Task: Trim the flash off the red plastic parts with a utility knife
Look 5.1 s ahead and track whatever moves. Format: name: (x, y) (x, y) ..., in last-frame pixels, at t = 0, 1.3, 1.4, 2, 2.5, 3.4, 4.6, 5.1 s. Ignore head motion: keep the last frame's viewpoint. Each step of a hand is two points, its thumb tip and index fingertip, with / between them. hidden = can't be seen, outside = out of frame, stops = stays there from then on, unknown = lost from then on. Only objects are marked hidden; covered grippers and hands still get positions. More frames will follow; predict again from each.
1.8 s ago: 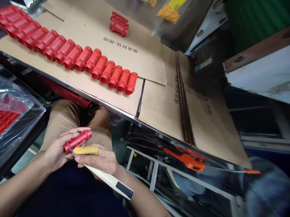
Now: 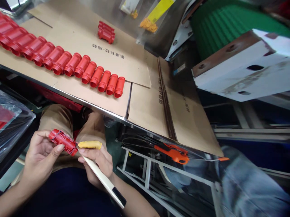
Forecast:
cream utility knife: (103, 179) (106, 184) (111, 160) (113, 168) (100, 170) (101, 177) (105, 173) (105, 174)
red plastic tube part: (63, 142) (66, 141) (66, 141) (65, 139) (67, 144) (67, 146) (59, 145) (57, 147)
left hand: (64, 142)/(55, 137) (68, 138)/(59, 132) (67, 140)/(58, 133) (65, 140)/(58, 135) (70, 147)/(66, 144) (69, 148)/(64, 145) (67, 146)/(65, 138) (67, 146)/(63, 140)
right hand: (81, 157)/(78, 152) (83, 156)/(77, 154) (84, 152)/(84, 150) (83, 172)/(82, 168) (77, 153)/(72, 148) (78, 155)/(73, 150) (81, 156)/(77, 147) (81, 156)/(76, 149)

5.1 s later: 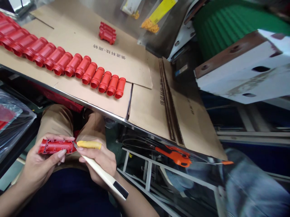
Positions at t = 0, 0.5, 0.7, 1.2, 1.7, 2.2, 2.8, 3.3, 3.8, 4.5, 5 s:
cream utility knife: (105, 175) (106, 174) (107, 173) (101, 179) (120, 174) (114, 163) (130, 169) (130, 154) (131, 141) (109, 155) (108, 154)
red plastic tube part: (57, 147) (62, 141) (60, 146) (59, 150) (60, 146) (64, 146) (106, 111) (128, 91) stops
red plastic tube part: (107, 37) (107, 37) (107, 37) (107, 37) (107, 37) (107, 37) (107, 37) (117, 31) (78, 133) (76, 145) (77, 143)
left hand: (67, 147)/(63, 140) (69, 142)/(65, 148) (69, 148)/(62, 140) (68, 150)/(62, 143) (69, 148)/(63, 141) (74, 147)/(69, 140) (134, 93)/(135, 90) (129, 22)/(124, 31) (80, 132)/(81, 116) (65, 140)/(64, 147) (65, 138)/(65, 142)

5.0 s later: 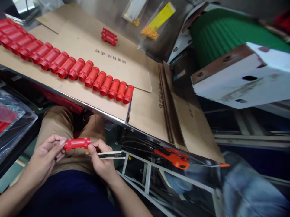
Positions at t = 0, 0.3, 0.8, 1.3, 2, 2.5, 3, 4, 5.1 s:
cream utility knife: (108, 155) (104, 155) (100, 162) (106, 178) (104, 171) (96, 176) (103, 174) (105, 176) (107, 175)
red plastic tube part: (77, 144) (74, 142) (73, 144) (66, 137) (68, 141) (68, 146) (71, 148) (61, 144) (63, 142)
left hand: (66, 139)/(66, 143) (73, 146)/(66, 136) (68, 133)/(67, 136) (68, 134)/(65, 127) (68, 138)/(64, 130) (71, 148)/(62, 141) (70, 147)/(64, 139) (69, 145)/(65, 138) (70, 145)/(65, 141)
right hand: (88, 144)/(88, 151) (84, 147)/(86, 151) (79, 152)/(81, 156) (84, 160)/(80, 152) (83, 158)/(79, 151) (77, 159)/(74, 149) (84, 158)/(81, 151) (82, 159)/(77, 150) (85, 194)/(72, 189)

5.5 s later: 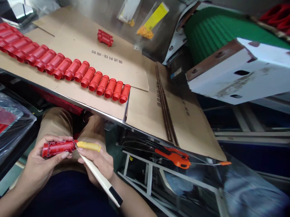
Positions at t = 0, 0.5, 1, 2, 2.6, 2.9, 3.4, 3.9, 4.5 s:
cream utility knife: (101, 178) (101, 172) (100, 176) (98, 185) (106, 172) (106, 172) (107, 172) (102, 185) (97, 144)
left hand: (70, 149)/(61, 142) (69, 151)/(61, 143) (68, 150)/(63, 144) (71, 153)/(63, 147) (73, 151)/(70, 145) (73, 152)/(70, 146) (71, 153)/(67, 145) (69, 147)/(64, 154) (75, 151)/(69, 144)

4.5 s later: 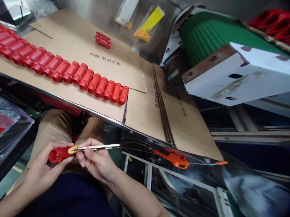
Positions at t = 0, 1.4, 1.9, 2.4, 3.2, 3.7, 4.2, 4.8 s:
cream utility knife: (97, 147) (98, 194) (114, 165) (119, 169) (113, 176) (115, 176) (114, 163) (120, 165)
red plastic tube part: (61, 154) (66, 148) (67, 153) (77, 153) (79, 156) (74, 154) (76, 162) (73, 158)
left hand: (73, 155)/(68, 147) (64, 146)/(70, 133) (63, 146)/(71, 134) (74, 147)/(75, 136) (79, 153)/(77, 141) (73, 152)/(73, 140) (76, 156)/(77, 142) (72, 153)/(73, 139)
right hand: (84, 155)/(82, 154) (73, 173)/(68, 172) (90, 157)/(87, 151) (94, 154)/(91, 148) (89, 158)/(86, 153) (90, 157)/(85, 155) (88, 154)/(84, 151) (90, 155)/(87, 153)

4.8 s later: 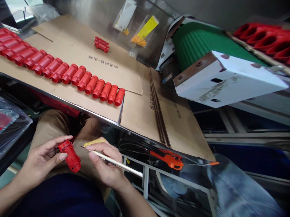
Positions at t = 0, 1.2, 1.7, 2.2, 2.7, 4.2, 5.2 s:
cream utility knife: (114, 162) (112, 162) (101, 176) (82, 188) (128, 164) (131, 146) (100, 161)
red plastic tube part: (70, 156) (69, 157) (71, 156) (65, 148) (70, 154) (125, 99) (125, 99)
red plastic tube part: (101, 46) (101, 46) (101, 46) (101, 46) (101, 46) (83, 123) (66, 146)
left hand: (69, 151)/(70, 138) (66, 149)/(70, 136) (69, 152)/(69, 140) (69, 152)/(67, 140) (69, 142)/(68, 130) (84, 121)/(86, 110) (67, 147)/(60, 139)
right hand: (86, 153)/(83, 151) (99, 172)/(93, 171) (78, 162)/(72, 154) (73, 157)/(68, 151) (112, 168)/(105, 167) (107, 137)/(103, 133) (78, 150)/(78, 154)

